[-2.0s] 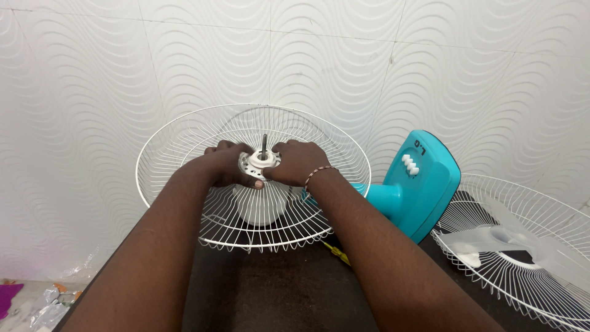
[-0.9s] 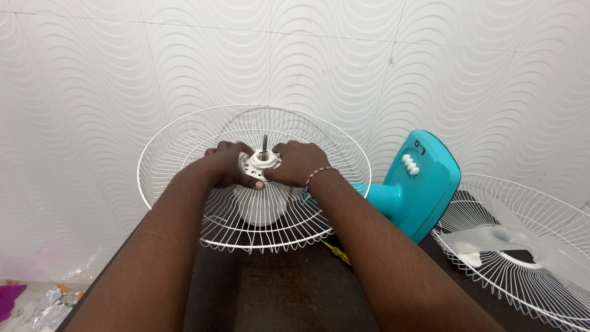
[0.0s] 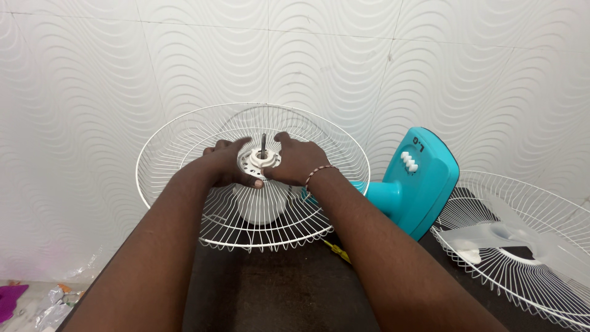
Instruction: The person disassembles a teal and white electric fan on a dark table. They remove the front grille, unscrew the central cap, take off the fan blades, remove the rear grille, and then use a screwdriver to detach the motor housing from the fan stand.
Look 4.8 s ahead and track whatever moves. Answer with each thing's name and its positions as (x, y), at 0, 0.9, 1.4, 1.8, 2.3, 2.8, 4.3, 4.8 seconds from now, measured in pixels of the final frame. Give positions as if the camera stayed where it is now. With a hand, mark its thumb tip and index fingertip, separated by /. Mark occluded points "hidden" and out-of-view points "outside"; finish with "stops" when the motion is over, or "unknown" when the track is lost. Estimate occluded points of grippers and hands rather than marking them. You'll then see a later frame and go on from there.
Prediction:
white plastic locking ring: (263, 157) (263, 159) (261, 158) (266, 160) (266, 157) (262, 159) (262, 152) (270, 142)
left hand: (260, 191)/(248, 140) (259, 192)/(248, 152) (261, 191)/(244, 151) (261, 192)/(244, 152) (262, 192)/(251, 153) (260, 194)/(252, 150) (245, 154)/(240, 153) (247, 144)/(247, 145)
right hand: (264, 173)/(283, 142) (266, 175)/(281, 148) (267, 176)/(280, 156) (268, 175)/(280, 151) (268, 175)/(274, 152) (271, 168)/(278, 152) (262, 156)/(265, 152) (267, 151)/(269, 136)

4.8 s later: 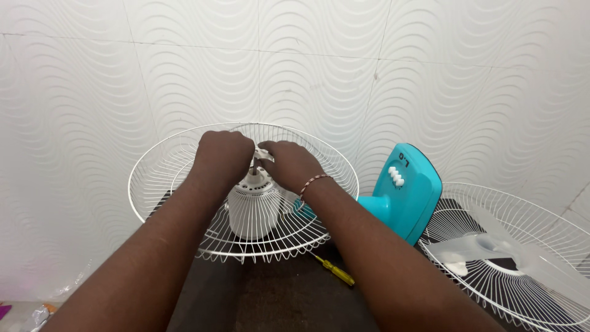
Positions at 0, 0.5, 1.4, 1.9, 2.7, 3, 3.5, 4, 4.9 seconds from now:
white plastic locking ring: (260, 154) (289, 129) (489, 192) (454, 258) (471, 271) (480, 277) stops
left hand: (239, 156)/(239, 157) (273, 133)/(273, 124) (458, 204)/(459, 179) (430, 247)/(434, 241) (416, 231)/(413, 226) (365, 209)/(361, 206) (263, 191)/(262, 156) (250, 183)/(267, 149) (243, 180)/(241, 151)
right hand: (258, 163)/(260, 148) (283, 136)/(288, 129) (468, 184)/(474, 178) (447, 254)/(449, 253) (426, 188)/(435, 206) (376, 179)/(385, 194) (284, 207)/(297, 209) (257, 259)/(266, 230) (291, 263)/(283, 240)

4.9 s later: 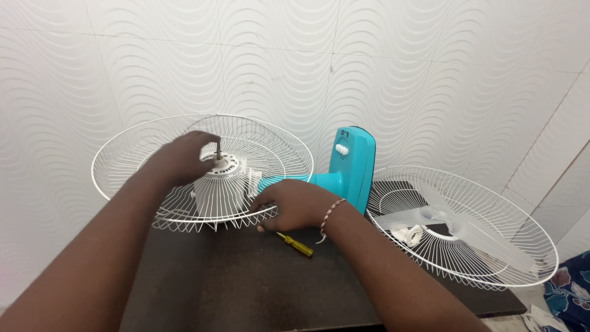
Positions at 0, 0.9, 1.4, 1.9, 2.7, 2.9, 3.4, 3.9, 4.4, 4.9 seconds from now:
white wire rear grille with perforated hub: (218, 166) (222, 167) (225, 163) (223, 164) (223, 150) (224, 144) (229, 119) (276, 93) (383, 104) (457, 147)
left hand: (218, 164)/(217, 139) (127, 167)/(113, 170) (124, 155)/(125, 156) (108, 160)/(117, 167) (102, 154)/(102, 154) (101, 144)/(99, 144) (85, 121)/(86, 119) (132, 94)/(128, 90) (283, 87)/(277, 83) (400, 137)/(373, 109)
right hand: (261, 230)/(255, 213) (309, 167)/(314, 165) (315, 160)/(313, 163) (315, 153)/(311, 158) (317, 140)/(311, 142) (323, 136)/(316, 138) (338, 121)/(332, 112) (403, 106)/(391, 93) (506, 142)/(489, 129) (574, 203)/(556, 191)

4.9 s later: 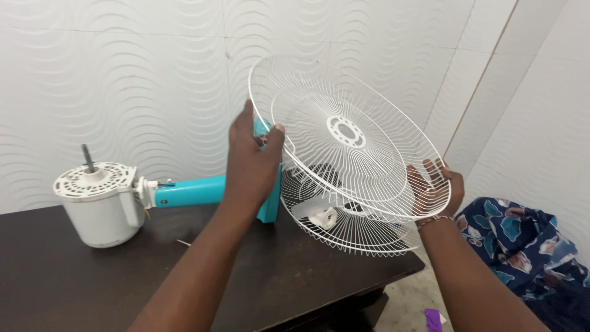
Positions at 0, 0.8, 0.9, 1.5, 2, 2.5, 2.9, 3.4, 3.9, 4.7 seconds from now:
white wire rear grille with perforated hub: (346, 132) (369, 182) (363, 184) (358, 191) stops
left hand: (280, 129)/(251, 100) (302, 191)/(297, 168) (295, 197)/(290, 174) (296, 205)/(290, 184) (313, 200)/(310, 194) (312, 212)/(315, 203) (309, 214)/(310, 210) (256, 219)/(257, 211) (127, 227)/(128, 214) (143, 219)/(155, 221)
right hand: (448, 171)/(436, 160) (471, 195)/(459, 183) (444, 199)/(453, 188) (453, 199)/(450, 194) (469, 194)/(453, 195) (470, 164)/(451, 169) (406, 138)/(391, 151) (329, 146)/(322, 163) (236, 215)/(254, 224) (187, 213)/(179, 191)

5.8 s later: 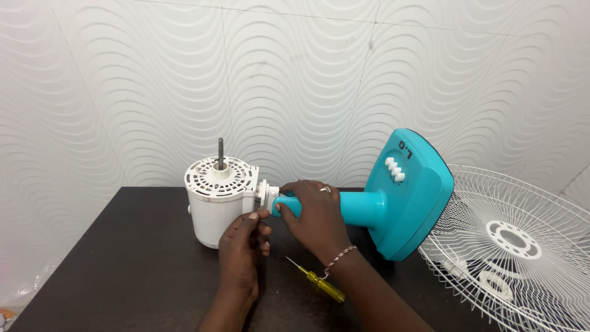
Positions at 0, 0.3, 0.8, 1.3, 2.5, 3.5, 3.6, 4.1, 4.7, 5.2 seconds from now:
teal fan stand with white motor: (313, 206) (313, 206) (313, 206) (309, 201) (309, 205) (308, 198) (309, 199) (305, 198) (301, 198) (300, 199)
yellow screwdriver: (317, 280) (317, 280) (317, 280) (317, 280) (317, 280) (317, 280) (317, 280) (314, 254) (308, 230) (287, 200)
left hand: (253, 215)/(266, 214) (235, 213)/(239, 211) (252, 207)/(190, 187) (249, 210)/(180, 183) (240, 215)/(200, 169) (246, 219)/(188, 168) (248, 219)/(189, 169) (250, 216)/(179, 169) (247, 216)/(185, 167) (247, 215)/(187, 167)
right hand: (279, 207)/(283, 192) (281, 207)/(283, 193) (284, 219)/(288, 189) (292, 213)/(290, 187) (288, 221)/(291, 181) (290, 217)/(288, 184) (291, 216)/(289, 182) (295, 253)/(313, 235) (312, 227)/(310, 221) (290, 199)/(294, 189)

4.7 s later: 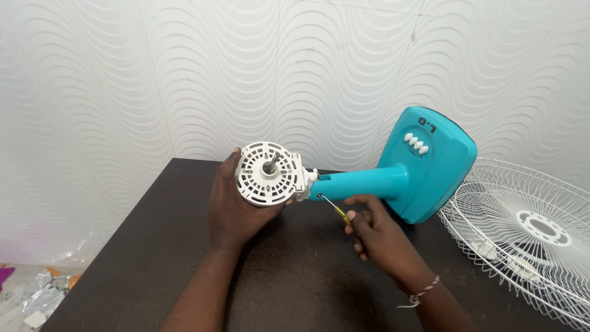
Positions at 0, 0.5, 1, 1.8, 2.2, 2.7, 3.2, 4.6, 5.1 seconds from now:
yellow screwdriver: (346, 218) (335, 186) (303, 183) (283, 172) (272, 165) (262, 137) (261, 133) (289, 185) (292, 224)
left hand: (291, 199)/(238, 149) (291, 199)/(241, 148) (288, 197)/(258, 151) (285, 198)/(262, 153) (282, 188)/(259, 147) (281, 172)/(256, 133) (282, 179)/(252, 138) (280, 192)/(236, 143) (283, 209)/(244, 151)
right hand: (350, 214)/(347, 209) (339, 184)/(340, 175) (300, 183)/(302, 175) (279, 172)/(288, 146) (259, 159)/(271, 134) (263, 123)/(259, 81) (265, 123)/(248, 85) (290, 184)/(297, 168) (292, 225)/(303, 227)

